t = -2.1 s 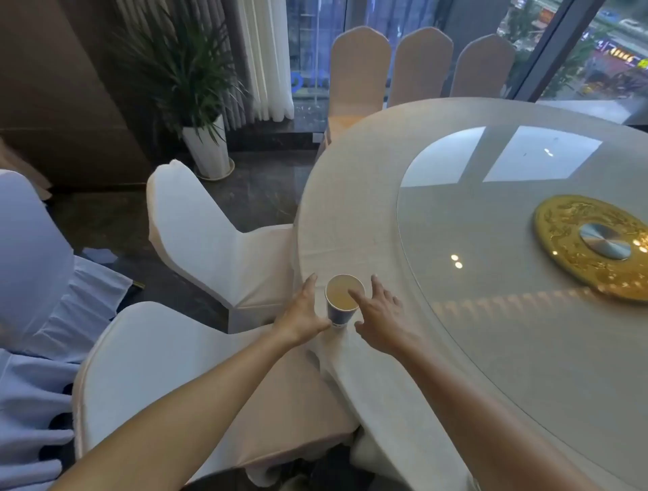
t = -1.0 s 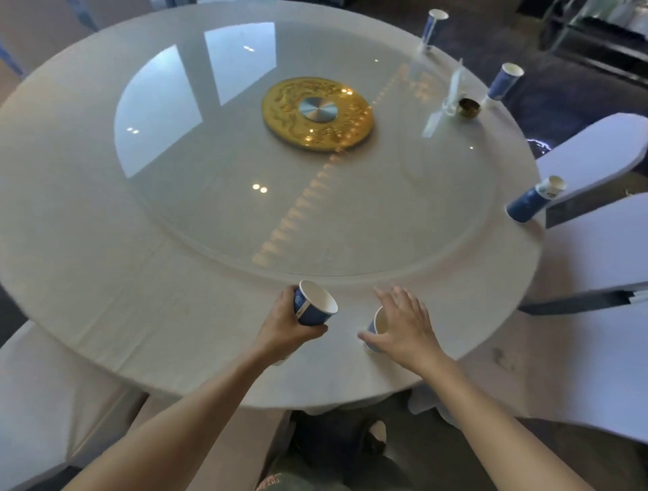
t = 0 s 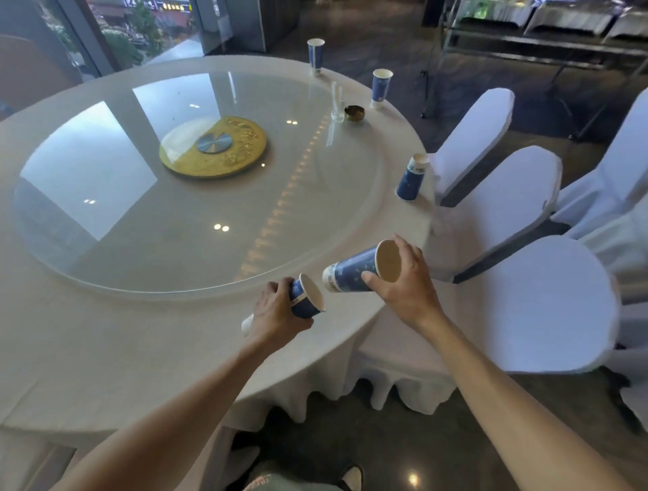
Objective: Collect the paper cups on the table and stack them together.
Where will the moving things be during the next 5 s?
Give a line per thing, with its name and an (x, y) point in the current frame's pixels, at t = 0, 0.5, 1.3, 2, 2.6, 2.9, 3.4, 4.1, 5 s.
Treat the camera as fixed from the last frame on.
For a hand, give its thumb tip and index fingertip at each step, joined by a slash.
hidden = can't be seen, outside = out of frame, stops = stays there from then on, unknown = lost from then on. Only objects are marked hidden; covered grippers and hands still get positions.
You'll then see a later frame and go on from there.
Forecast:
blue paper cup: (299, 301) (409, 309) (466, 292) (448, 308) (433, 321) (438, 320) (488, 268) (583, 244) (496, 206)
blue paper cup: (362, 269) (447, 294) (473, 287) (448, 299) (432, 314) (438, 314) (489, 259) (579, 230) (488, 197)
crumpled white tissue: (440, 332) (440, 332) (440, 332) (440, 332) (458, 306) (470, 289) (490, 258) hidden hidden
left hand: (316, 324)/(302, 283) (422, 335)/(415, 289) (477, 308)/(464, 280) (461, 318)/(434, 296) (443, 329)/(419, 310) (449, 330)/(425, 311) (501, 279)/(480, 255) (602, 246)/(557, 233) (505, 198)/(474, 209)
right hand: (370, 274)/(399, 237) (436, 300)/(455, 269) (481, 272)/(491, 265) (484, 295)/(474, 272) (455, 336)/(437, 330) (466, 338)/(459, 340) (496, 248)/(497, 249) (603, 235)/(597, 244) (496, 171)/(474, 160)

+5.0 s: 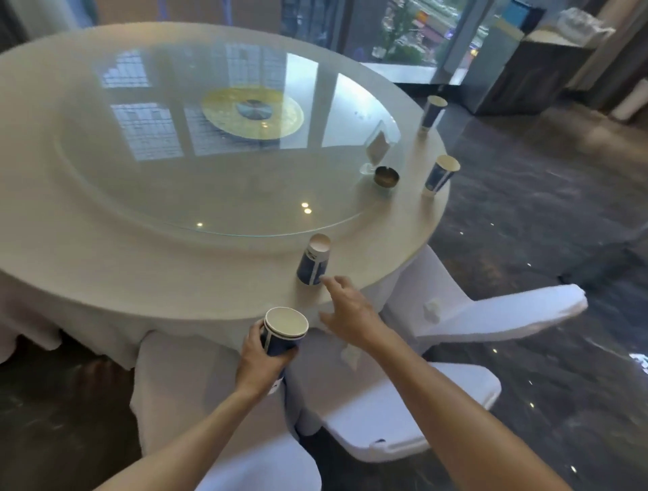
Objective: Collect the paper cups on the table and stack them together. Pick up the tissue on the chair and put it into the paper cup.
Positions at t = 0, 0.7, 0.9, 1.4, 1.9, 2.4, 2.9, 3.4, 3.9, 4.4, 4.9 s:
blue paper cup: (279, 342) (289, 308) (291, 314) (297, 296) (340, 249) (367, 280) (368, 284) (339, 326) (340, 345) (374, 339) hidden
blue paper cup: (286, 324) (290, 291) (291, 296) (293, 273) (328, 222) (361, 263) (365, 270) (336, 312) (337, 333) (375, 327) (457, 302)
blue paper cup: (314, 260) (314, 260) (315, 270) (336, 266) (368, 301) (378, 310) (379, 305) (341, 330) (337, 348) (375, 342) (461, 319)
crumpled white tissue: (351, 355) (351, 355) (351, 355) (351, 355) (351, 355) (351, 355) (351, 355) (351, 355) (349, 365) (387, 303) hidden
left hand: (301, 347)/(273, 324) (312, 312)/(275, 295) (314, 317)/(275, 302) (316, 290)/(276, 276) (350, 242)/(316, 229) (385, 286)/(351, 272) (391, 290)/(354, 279) (354, 329)/(323, 314) (354, 343)/(327, 331) (394, 346)/(367, 326) (480, 325)/(450, 304)
right hand: (323, 308)/(321, 275) (316, 265)/(290, 247) (322, 264)/(302, 251) (357, 276)/(349, 262) (381, 330)/(377, 303) (376, 334)/(377, 309) (388, 322)/(378, 289) (362, 338)/(350, 319) (353, 364)/(347, 360) (388, 302)/(390, 301) (470, 307)/(458, 310)

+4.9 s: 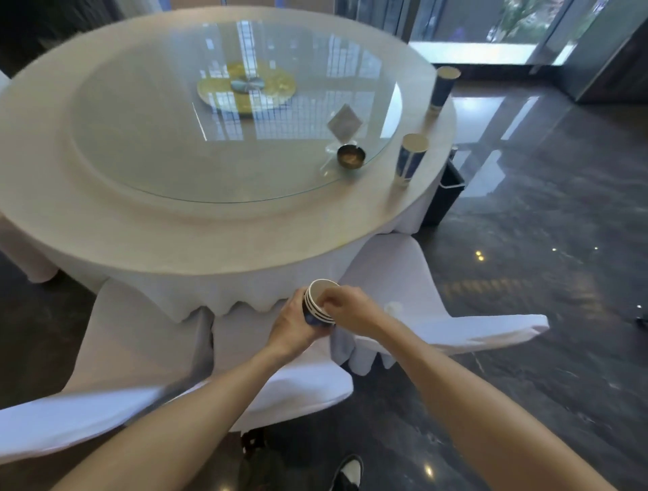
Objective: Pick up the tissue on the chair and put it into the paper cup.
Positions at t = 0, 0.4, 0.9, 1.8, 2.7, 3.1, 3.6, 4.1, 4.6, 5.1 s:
blue paper cup: (321, 297) (360, 287) (374, 253) (366, 273) (401, 249) (428, 215) (486, 218) (530, 211) (527, 191) (546, 171)
blue paper cup: (313, 315) (351, 305) (366, 267) (361, 285) (394, 260) (422, 228) (478, 235) (525, 229) (526, 210) (553, 191)
crumpled white tissue: (394, 308) (394, 308) (394, 308) hidden (421, 226) (433, 223) hidden hidden hidden hidden
left hand: (337, 329)/(316, 297) (375, 319)/(352, 289) (384, 273)/(362, 253) (377, 287)/(357, 271) (410, 267)/(393, 246) (443, 237)/(424, 213) (502, 242)/(475, 215) (553, 232)/(517, 208) (550, 210)/(513, 192) (576, 181)/(530, 178)
right hand: (327, 304)/(318, 306) (368, 296)/(359, 306) (397, 241)/(391, 239) (400, 314)/(385, 298) (418, 219)/(422, 224) (437, 214)/(431, 214) (494, 216)/(492, 240) (555, 228)/(545, 231) (553, 205)/(546, 198) (572, 172)/(563, 171)

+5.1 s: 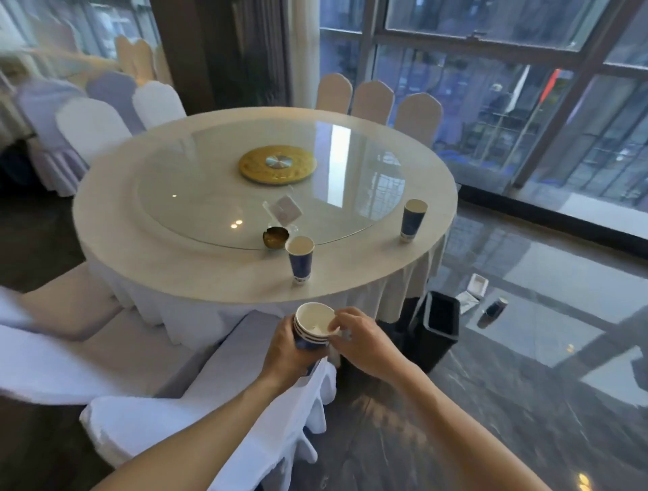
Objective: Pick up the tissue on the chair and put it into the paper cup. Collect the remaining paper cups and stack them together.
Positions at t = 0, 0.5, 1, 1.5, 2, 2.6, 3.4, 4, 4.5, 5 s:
blue paper cup: (315, 319) (284, 296) (262, 252) (268, 240) (303, 192) (386, 206) (384, 212) (389, 181) (437, 164) (482, 191)
blue paper cup: (309, 344) (288, 324) (274, 272) (277, 256) (315, 209) (394, 214) hidden hidden hidden hidden
blue paper cup: (301, 259) (301, 259) (301, 259) (303, 258) (342, 251) (394, 238) (390, 234) (395, 200) (445, 184) (488, 207)
blue paper cup: (412, 220) (412, 220) (412, 220) (412, 220) (412, 220) (412, 220) (409, 220) (409, 228) (450, 234) (478, 241)
left hand: (332, 348)/(306, 320) (306, 313)/(276, 300) (279, 257)/(256, 256) (283, 243)/(259, 239) (324, 196)/(302, 192) (403, 213)/(383, 200) (404, 212)/(380, 207) (406, 180)/(387, 176) (454, 165)/(433, 161) (504, 195)/(482, 189)
right hand: (328, 334)/(328, 329) (312, 297)/(310, 283) (294, 251)/(313, 221) (295, 261)/(309, 238) (335, 249)/(347, 226) (388, 229)/(400, 214) (411, 214)/(426, 198) (409, 212)/(421, 198) (450, 209)/(462, 197) (486, 214)/(495, 200)

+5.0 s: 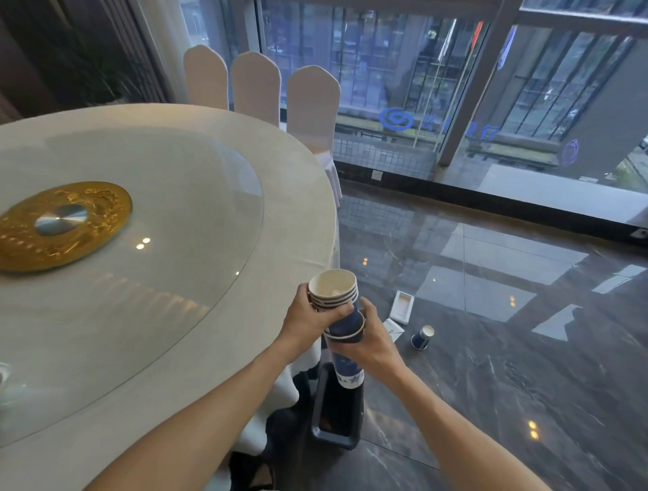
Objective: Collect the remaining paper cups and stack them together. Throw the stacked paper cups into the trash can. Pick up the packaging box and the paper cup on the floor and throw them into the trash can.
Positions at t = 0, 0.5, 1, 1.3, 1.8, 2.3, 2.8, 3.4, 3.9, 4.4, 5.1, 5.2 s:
blue paper cup: (333, 284) (363, 315) (368, 325) (360, 338) (349, 375) (340, 410) (341, 396) hidden hidden hidden hidden hidden
blue paper cup: (347, 354) (363, 364) (362, 357) (352, 359) hidden hidden hidden hidden hidden hidden hidden hidden
crumpled white tissue: hidden hidden (370, 329) (359, 340) (349, 375) (340, 409) hidden hidden hidden hidden hidden hidden
left hand: (354, 313)/(326, 290) (368, 322)/(358, 319) (365, 329)/(360, 321) (347, 330)/(350, 327) (337, 375)/(336, 373) (339, 411)/(339, 413) (337, 414)/(335, 412) (375, 352)/(363, 338) (446, 303)/(429, 288) (458, 282)/(431, 259) (432, 279)/(407, 264) (428, 283)/(403, 271)
right hand: (332, 346)/(351, 307) (353, 351)/(371, 316) (377, 340)/(370, 331) (372, 342)/(367, 333) (362, 379)/(356, 371) (352, 412)/(346, 411) (351, 418)/(346, 415) (394, 357)/(395, 345) (463, 310)/(459, 289) (470, 276)/(472, 253) (451, 275)/(451, 258) (444, 279)/(444, 264)

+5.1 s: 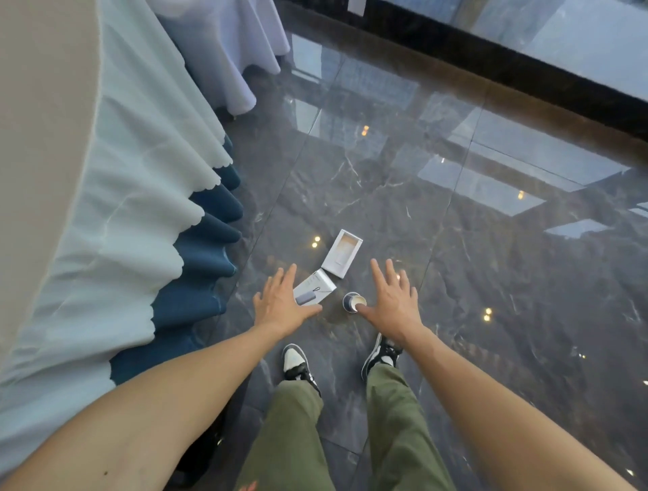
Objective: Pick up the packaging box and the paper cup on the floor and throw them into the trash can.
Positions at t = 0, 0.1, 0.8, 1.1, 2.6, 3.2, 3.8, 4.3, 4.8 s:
blue paper cup: (354, 303) (354, 303) (354, 303) (354, 303) (354, 303) (361, 297) (357, 268) (329, 333) outside
white printed packaging box: (313, 290) (313, 290) (313, 290) (312, 296) (311, 259) (318, 262) (306, 280) (259, 344) outside
white open box tray: (342, 253) (342, 253) (342, 253) (343, 255) (327, 263) (332, 268) (329, 288) (290, 360) outside
left hand: (322, 308)/(291, 264) (325, 299)/(296, 262) (323, 288)/(309, 267) (320, 289)/(309, 278) (324, 254)/(314, 253) (332, 259)/(319, 255) (324, 277)/(311, 276) (275, 346)/(271, 341) outside
right hand: (360, 303)/(376, 260) (357, 292)/(371, 256) (340, 272)/(344, 262) (344, 271)/(345, 268) (343, 293)/(351, 292) (359, 301)/(363, 296) (353, 271)/(364, 266) (315, 347)/(325, 333) outside/(242, 490)

